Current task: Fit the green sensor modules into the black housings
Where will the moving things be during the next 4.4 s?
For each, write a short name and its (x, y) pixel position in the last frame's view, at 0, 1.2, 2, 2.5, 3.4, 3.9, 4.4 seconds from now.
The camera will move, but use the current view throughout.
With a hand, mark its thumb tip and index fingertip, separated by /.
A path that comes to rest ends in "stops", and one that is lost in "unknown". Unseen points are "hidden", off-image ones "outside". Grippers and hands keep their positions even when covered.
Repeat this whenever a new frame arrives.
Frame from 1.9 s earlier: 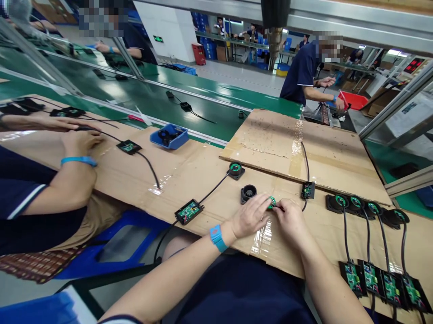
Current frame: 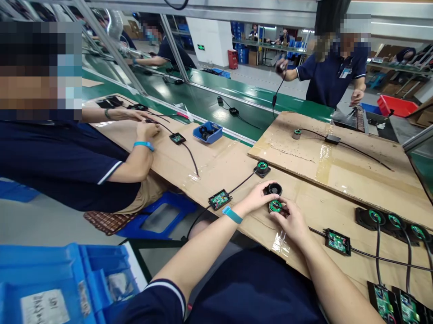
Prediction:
green sensor module with cable and circuit box: (275, 207) (279, 191) (270, 197) (278, 190) (272, 193) (223, 164) (163, 91)
black square housing: (273, 190) (268, 193) (269, 198) (276, 193) (271, 195) (231, 163) (174, 95)
left hand: (278, 195)/(277, 182) (272, 200)/(269, 184) (267, 203)/(273, 188) (269, 205)/(263, 179) (266, 201)/(269, 186) (235, 168)/(223, 154) (182, 102)/(167, 82)
right hand: (273, 212)/(277, 198) (276, 195)/(278, 183) (267, 203)/(269, 193) (277, 193)/(281, 189) (270, 198)/(270, 199) (310, 180)/(310, 179) (288, 189)/(287, 191)

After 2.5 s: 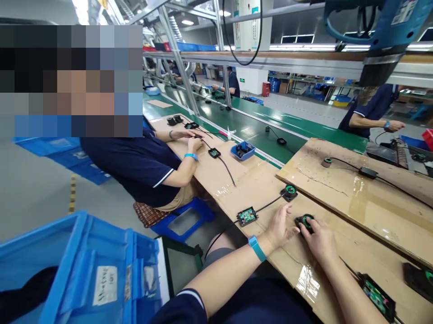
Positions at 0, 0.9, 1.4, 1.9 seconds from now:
green sensor module with cable and circuit box: (306, 221) (299, 223) (262, 187) (225, 124)
black square housing: (304, 223) (297, 224) (268, 186) (231, 126)
left hand: (298, 236)/(292, 206) (291, 230)/(296, 214) (272, 192)/(263, 178) (236, 132)/(229, 117)
right hand: (305, 223)/(308, 220) (297, 227)/(295, 228) (344, 217)/(343, 215) (315, 221)/(313, 222)

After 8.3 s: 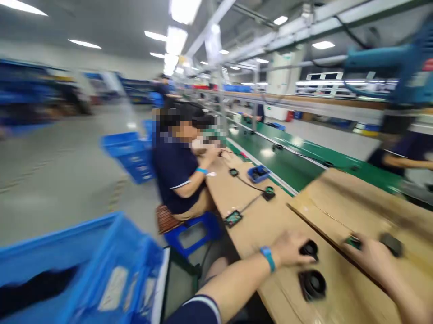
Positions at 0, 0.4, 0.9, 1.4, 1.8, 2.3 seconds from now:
green sensor module with cable and circuit box: (353, 242) (353, 314) (344, 291) (322, 262) (318, 262) (313, 259)
black square housing: (309, 250) (318, 274) (318, 272) (310, 260) stops
left hand: (317, 269)/(310, 251) (323, 284)/(322, 266) (322, 287)/(320, 264) (314, 268)/(315, 251) (309, 266)/(315, 252) (307, 266)/(313, 253)
right hand: (344, 241)/(349, 238) (342, 318)/(346, 303) (336, 291)/(337, 282) (316, 263)/(319, 251) (312, 261)/(319, 257) (308, 266)/(314, 255)

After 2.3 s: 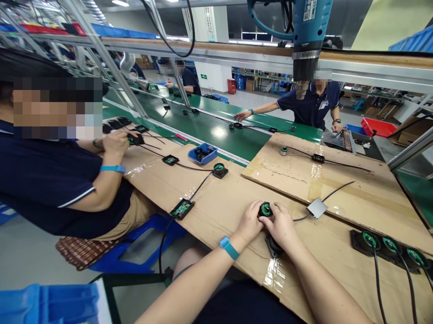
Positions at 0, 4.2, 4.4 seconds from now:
left hand: (264, 216)/(266, 205) (273, 207)/(266, 210) (272, 207)/(267, 209)
right hand: (263, 216)/(268, 206) (283, 153)/(287, 146) unknown

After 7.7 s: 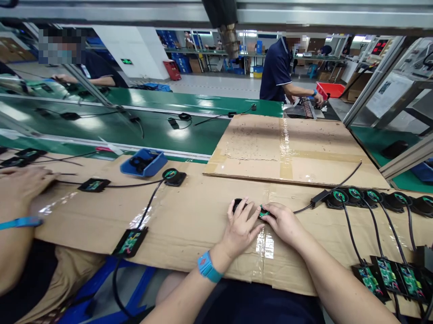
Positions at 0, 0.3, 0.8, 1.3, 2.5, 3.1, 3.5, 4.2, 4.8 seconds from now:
black square housing: (239, 206) (238, 206) (242, 209) (239, 206) (234, 206) (232, 207) (234, 209) (244, 196) (237, 210)
green sensor module with cable and circuit box: (263, 212) (263, 210) (263, 211) (263, 210) (258, 198) (237, 204) (235, 206) (249, 193) (239, 204)
left hand: (261, 225)/(262, 210) (261, 224)/(262, 210) (249, 213)/(240, 197) (246, 209)/(238, 197) (241, 209)/(234, 198) (235, 214)/(233, 196) (233, 216)/(234, 197) (232, 220)/(218, 194) (225, 214)/(224, 196)
right hand: (264, 216)/(259, 208) (268, 214)/(268, 200) (270, 217)/(270, 209) (269, 213)/(267, 206) (252, 203)/(257, 192) (233, 211)/(236, 198) (233, 214)/(237, 197) (239, 202)/(243, 192) (246, 212)/(242, 198)

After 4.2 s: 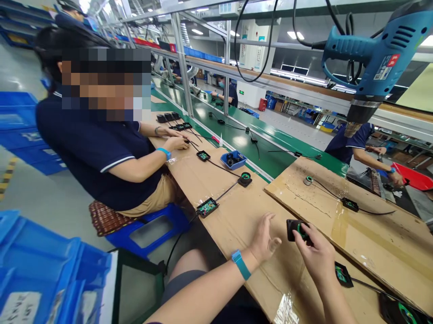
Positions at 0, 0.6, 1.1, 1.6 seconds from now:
black square housing: (296, 231) (284, 239) (291, 239) (267, 204)
green sensor module with cable and circuit box: (302, 231) (287, 235) (293, 237) (267, 202)
left hand: (285, 245)/(276, 215) (278, 236)/(277, 220) (292, 249)/(291, 232) (264, 205)/(267, 198)
right hand: (292, 234)/(295, 227) (291, 246)/(291, 231) unknown

